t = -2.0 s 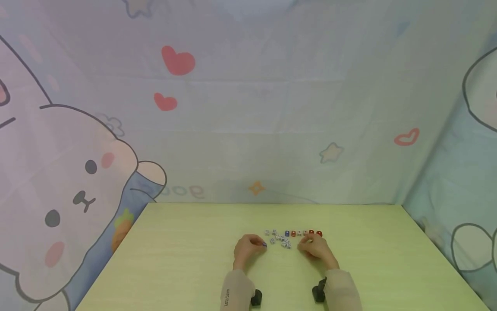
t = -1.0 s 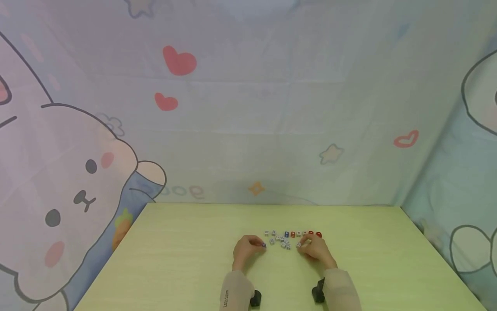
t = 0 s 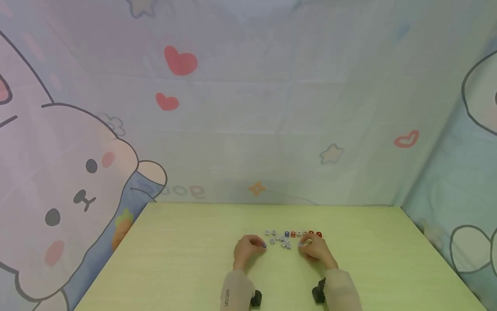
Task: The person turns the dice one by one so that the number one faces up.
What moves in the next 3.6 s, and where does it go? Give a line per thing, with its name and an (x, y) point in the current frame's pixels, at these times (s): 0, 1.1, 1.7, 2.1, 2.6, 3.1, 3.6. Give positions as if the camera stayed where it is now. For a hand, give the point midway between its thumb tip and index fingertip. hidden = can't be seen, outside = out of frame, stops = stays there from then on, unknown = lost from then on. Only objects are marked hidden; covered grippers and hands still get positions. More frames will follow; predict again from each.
small white die: (301, 245) (300, 245) (301, 245) (301, 245) (302, 245) (306, 244) (319, 242)
right hand: (295, 240) (295, 239) (296, 241) (297, 241) (296, 240) (300, 240) (312, 237)

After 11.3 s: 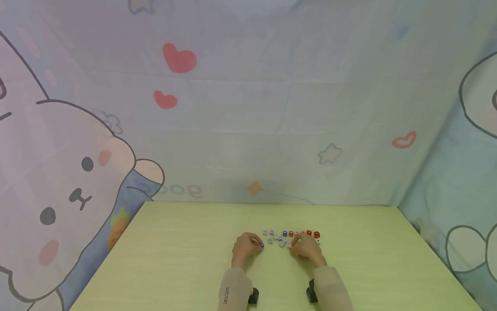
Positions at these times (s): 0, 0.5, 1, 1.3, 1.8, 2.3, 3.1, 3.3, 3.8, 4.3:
small white die: (289, 245) (290, 244) (290, 245) (289, 245) (302, 240) (311, 238) stops
right hand: (287, 242) (288, 241) (286, 240) (286, 240) (297, 235) (304, 231) (299, 225) (288, 230) (278, 239) (277, 240)

